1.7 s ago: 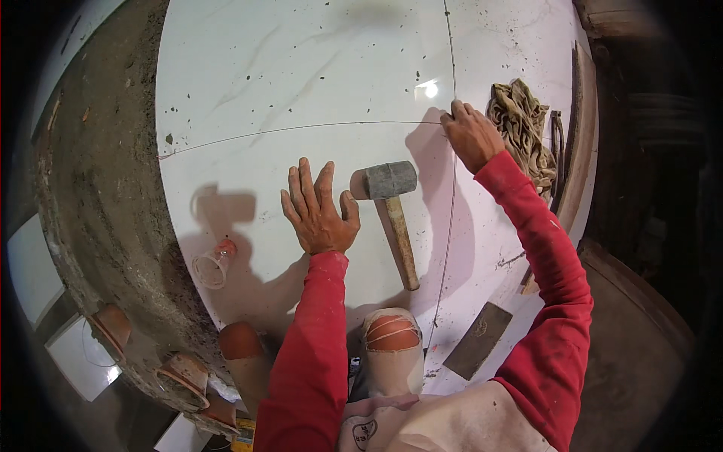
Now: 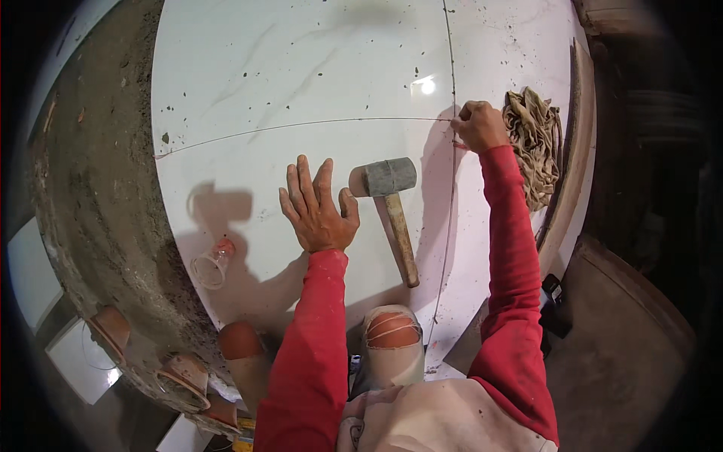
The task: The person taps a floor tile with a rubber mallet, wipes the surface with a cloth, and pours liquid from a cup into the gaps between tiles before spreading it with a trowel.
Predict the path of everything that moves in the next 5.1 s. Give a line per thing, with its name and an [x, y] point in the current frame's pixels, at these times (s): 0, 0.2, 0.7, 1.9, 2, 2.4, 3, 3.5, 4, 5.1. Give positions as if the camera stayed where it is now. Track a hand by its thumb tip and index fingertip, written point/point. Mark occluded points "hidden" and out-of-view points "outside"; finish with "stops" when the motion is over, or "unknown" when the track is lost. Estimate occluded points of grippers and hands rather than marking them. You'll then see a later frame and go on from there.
crumpled tan cloth: [534, 145] [534, 145] [534, 145] [534, 145] [534, 145] [534, 145] [534, 145] [534, 145] [542, 145] [480, 84]
small dark scraping tool: [454, 121] [480, 115] [448, 138] hidden hidden [500, 199] [450, 141] hidden hidden hidden
right hand: [456, 119]/[464, 119] [477, 123]/[481, 120] [445, 142]/[452, 135] [562, 206]/[554, 206] [557, 209]/[548, 210] [499, 205]/[497, 198] [461, 154]/[457, 141] [464, 155]/[463, 153] [535, 177]/[547, 163] [475, 105]/[481, 84]

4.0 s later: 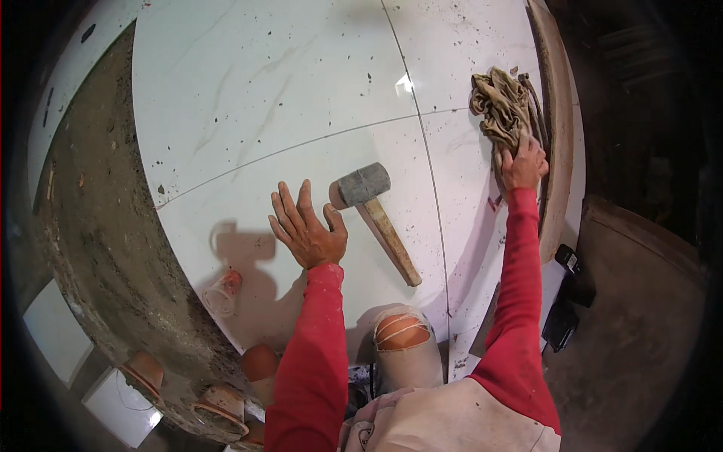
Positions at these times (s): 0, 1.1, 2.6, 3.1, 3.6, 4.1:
crumpled tan cloth: [504, 115] [424, 74] [210, 140] [545, 92] [535, 128] [535, 128]
right hand: [513, 149]/[522, 131] [430, 94]/[430, 72] [236, 161]/[218, 154] [549, 104]/[555, 91] [514, 217]/[517, 212] [513, 210]/[519, 205]

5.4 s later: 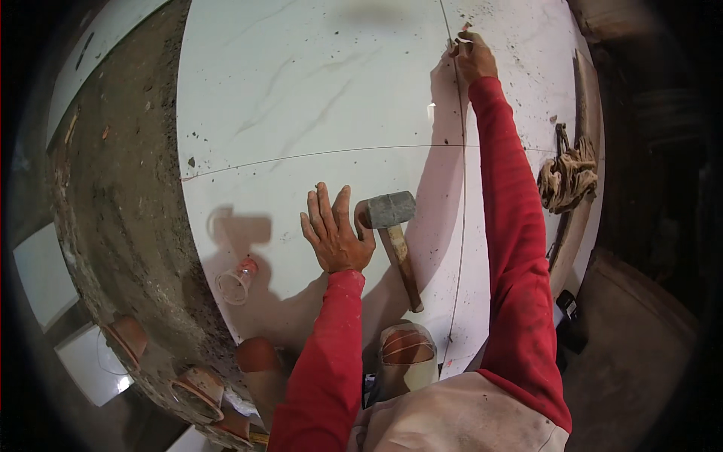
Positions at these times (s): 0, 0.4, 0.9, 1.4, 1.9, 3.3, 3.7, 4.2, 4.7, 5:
crumpled tan cloth: [568, 177] [568, 177] [568, 177] [568, 177] [568, 177] [568, 177] [568, 177] [568, 177] [568, 177] [551, 158]
small dark scraping tool: [458, 42] [456, 40] [452, 63] [466, 150] [468, 260] [465, 185] [458, 282] [481, 231] hidden hidden
right hand: [458, 40]/[458, 41] [453, 38]/[460, 40] [452, 62]/[457, 63] [461, 156]/[466, 157] [468, 263]/[467, 261] [462, 191]/[467, 190] [454, 288]/[460, 285] [485, 237]/[480, 235] [562, 176]/[586, 182] [543, 147]/[563, 141]

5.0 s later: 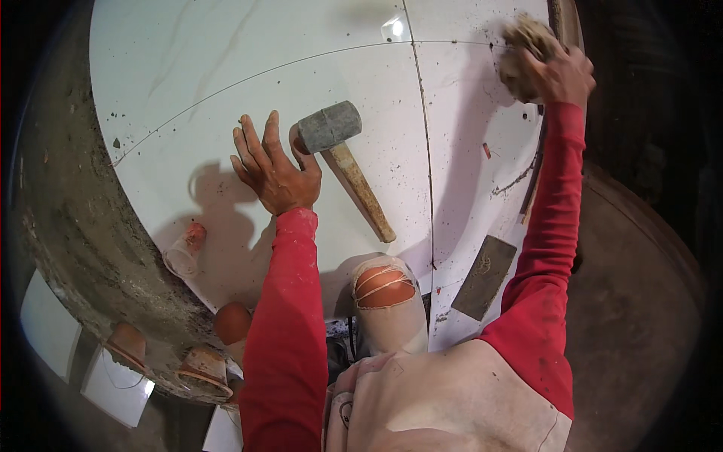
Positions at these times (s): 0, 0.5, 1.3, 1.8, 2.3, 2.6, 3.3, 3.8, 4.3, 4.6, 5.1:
crumpled tan cloth: [526, 56] [438, 136] [442, 137] [457, 111] [463, 154] [459, 1] [509, 51] outside [500, 29] [502, 37] [502, 37]
small dark scraping tool: hidden hidden hidden hidden hidden hidden hidden hidden hidden [415, 15] outside
right hand: [516, 45]/[539, 41] [423, 174]/[424, 153] [432, 189]/[431, 170] [428, 138]/[431, 114] [437, 186]/[439, 165] outside [483, 76]/[489, 65] outside [502, 53]/[503, 52] outside/[416, 1] outside

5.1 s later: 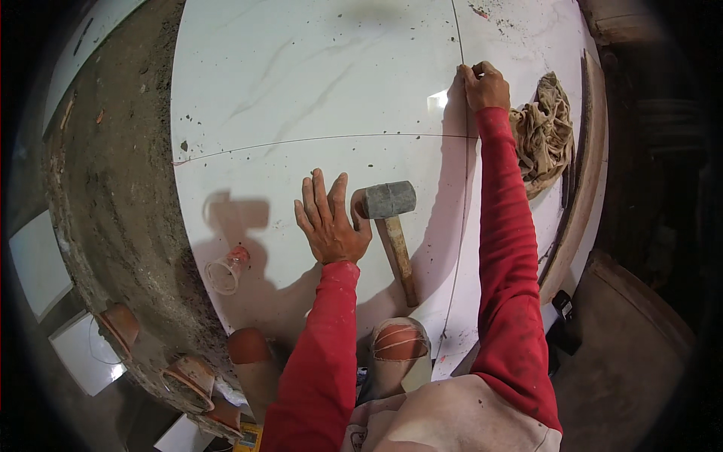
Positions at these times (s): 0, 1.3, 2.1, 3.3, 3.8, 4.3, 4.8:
cement-coated plastic scoop: hidden hidden [219, 434] [220, 422] [221, 415] stops
left hand: [352, 207]/[341, 176] [336, 208]/[322, 181] [234, 414]/[230, 415] [221, 421]/[222, 420] [225, 411]/[227, 409] [222, 415]/[223, 417] [224, 409]/[225, 408]
right hand: [463, 65]/[471, 75] [469, 243]/[472, 248] [472, 271]/[477, 265] [477, 276]/[490, 268] [479, 268]/[494, 256] [496, 253]/[506, 246] [490, 273]/[493, 265]

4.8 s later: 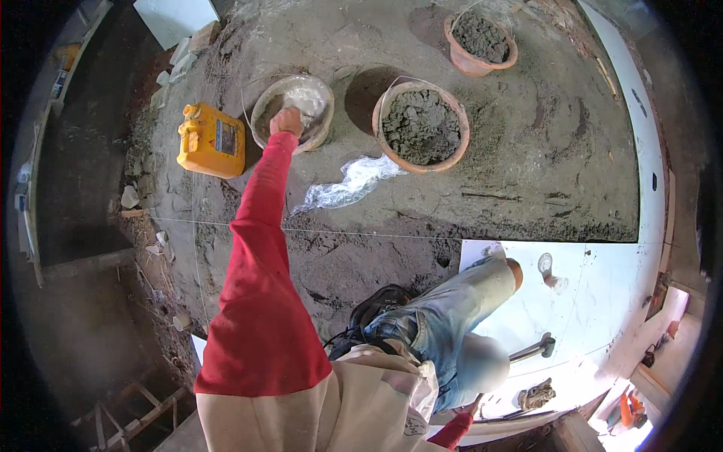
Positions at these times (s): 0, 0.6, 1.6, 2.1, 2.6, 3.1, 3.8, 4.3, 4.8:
cement-coated plastic scoop: [296, 114] [296, 113] [302, 119] [287, 114] [294, 97] [293, 97] [285, 110] [293, 109] [308, 108]
bucket of cement slurry: [294, 114] [294, 114] [294, 114] [294, 114] [294, 114] [294, 114] [294, 114] [294, 114] [317, 111]
left hand: [294, 117]/[292, 118] [284, 111]/[286, 105] [289, 111]/[284, 109] [282, 109]/[285, 100] [279, 102]/[272, 98] [277, 115]/[272, 114] [283, 112]/[281, 108] [285, 114]/[276, 114] [282, 89]/[281, 81]
right hand: [481, 394]/[477, 393] [476, 396]/[477, 394] [479, 398]/[476, 398] [477, 398]/[477, 397] [466, 389]/[467, 389] [466, 400]/[457, 398] [481, 398]/[473, 398] [479, 395]/[469, 400] [471, 390]/[460, 392]

